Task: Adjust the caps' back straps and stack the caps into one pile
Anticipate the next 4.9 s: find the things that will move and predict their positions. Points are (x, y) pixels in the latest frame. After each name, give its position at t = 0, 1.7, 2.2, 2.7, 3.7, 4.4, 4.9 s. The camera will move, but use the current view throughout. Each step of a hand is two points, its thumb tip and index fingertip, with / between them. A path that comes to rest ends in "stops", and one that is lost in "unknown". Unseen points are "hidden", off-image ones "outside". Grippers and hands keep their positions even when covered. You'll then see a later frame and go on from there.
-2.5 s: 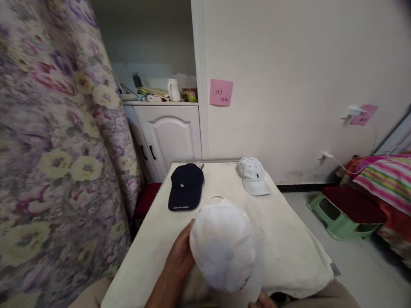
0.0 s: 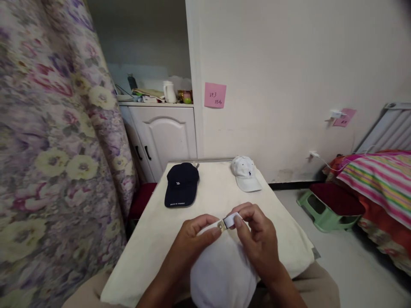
white cap with CK logo: (222, 268) (223, 253) (221, 247) (224, 245) (223, 244) (181, 159) (179, 174)
left hand: (223, 227)/(222, 232) (205, 205)/(204, 207) (207, 206)/(212, 205) (203, 221)/(207, 222) (211, 276)/(214, 250) (174, 171)/(171, 164) (170, 187)/(169, 181)
right hand: (238, 219)/(237, 224) (247, 221)/(243, 217) (242, 210)/(235, 213) (242, 215)/(235, 217) (244, 217)/(238, 215) (243, 218)/(239, 216) (241, 219)/(239, 217)

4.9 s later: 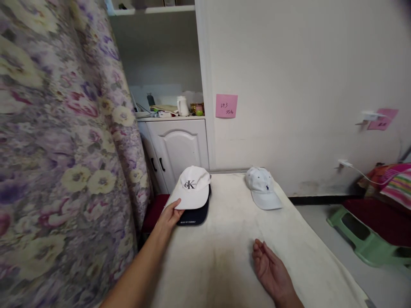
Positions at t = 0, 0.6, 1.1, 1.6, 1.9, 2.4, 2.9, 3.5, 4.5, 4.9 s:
white cap with CK logo: (191, 187) (193, 196) stops
pale blue cap with polo logo: (262, 187) (262, 187) (262, 187) (262, 187) (262, 187) (262, 187) (262, 187) (262, 187) (254, 190) (236, 205)
left hand: (182, 202)/(182, 194) (181, 211)/(179, 208) (180, 212)/(181, 214) (179, 215)/(180, 217) (178, 217)/(179, 218) (174, 223)/(175, 226) (175, 228)/(177, 223) (175, 229)/(175, 227) (180, 238)/(179, 236) (212, 213)/(218, 214)
right hand: (261, 246)/(259, 242) (260, 246)/(260, 243) (260, 247)/(259, 243) (260, 247)/(259, 243) (260, 248)/(259, 243) (259, 249)/(257, 244) (259, 248)/(257, 244) (276, 217)/(277, 213) (259, 212)/(264, 211) (244, 231)/(245, 230)

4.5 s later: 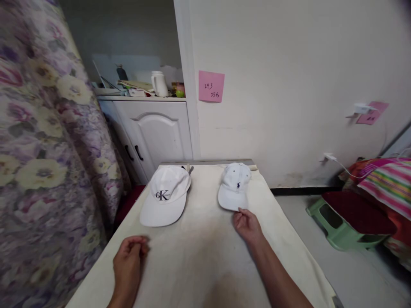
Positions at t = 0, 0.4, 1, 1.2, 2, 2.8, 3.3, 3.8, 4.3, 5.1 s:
pale blue cap with polo logo: (234, 186) (213, 203) (212, 224) (212, 227) (210, 229) (209, 231) (210, 232) (211, 240) (209, 248) (202, 269)
left hand: (143, 241)/(143, 240) (183, 212)/(191, 213) (200, 215)/(206, 207) (198, 217)/(204, 208) (196, 211)/(200, 202) (192, 209)/(197, 202) (195, 206)/(199, 199) (195, 205)/(201, 202) (196, 225)/(198, 212) (183, 240)/(187, 231)
right hand: (237, 210)/(242, 208) (217, 233)/(219, 231) (229, 214)/(221, 214) (228, 219)/(224, 217) (225, 221)/(222, 217) (236, 211)/(228, 210) (241, 212)/(238, 208) (240, 209)/(236, 205) (235, 212)/(228, 211) (225, 231)/(221, 226)

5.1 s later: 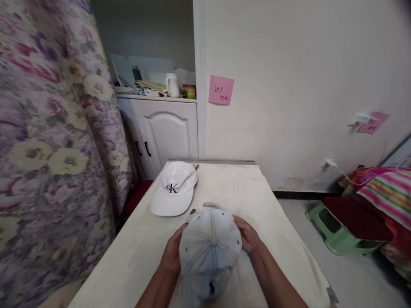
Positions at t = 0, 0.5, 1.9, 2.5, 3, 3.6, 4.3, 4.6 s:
pale blue cap with polo logo: (210, 252) (210, 272) outside outside outside outside (206, 263) (206, 262)
left hand: (192, 227)/(195, 220) (187, 231)/(190, 226) outside outside (179, 289)/(182, 299) (184, 276)/(192, 278) (200, 201)/(201, 204) unknown
right hand: (230, 221)/(226, 217) (229, 236)/(219, 225) outside/(188, 295) (187, 280)/(193, 284) (215, 247)/(209, 253) (180, 294)/(192, 273) (235, 219)/(230, 217) (234, 241)/(230, 235)

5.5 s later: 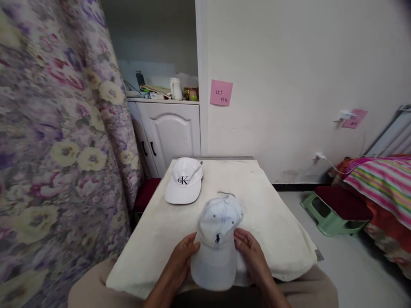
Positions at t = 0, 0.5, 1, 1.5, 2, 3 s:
pale blue cap with polo logo: (217, 239) (217, 235) (197, 144) (184, 167) (183, 177) (187, 176)
left hand: (201, 241)/(203, 234) (203, 252)/(207, 247) (181, 154)/(181, 146) (171, 178)/(170, 171) (170, 191)/(170, 184) (185, 191)/(182, 180)
right hand: (238, 239)/(237, 230) (237, 244)/(231, 237) stops

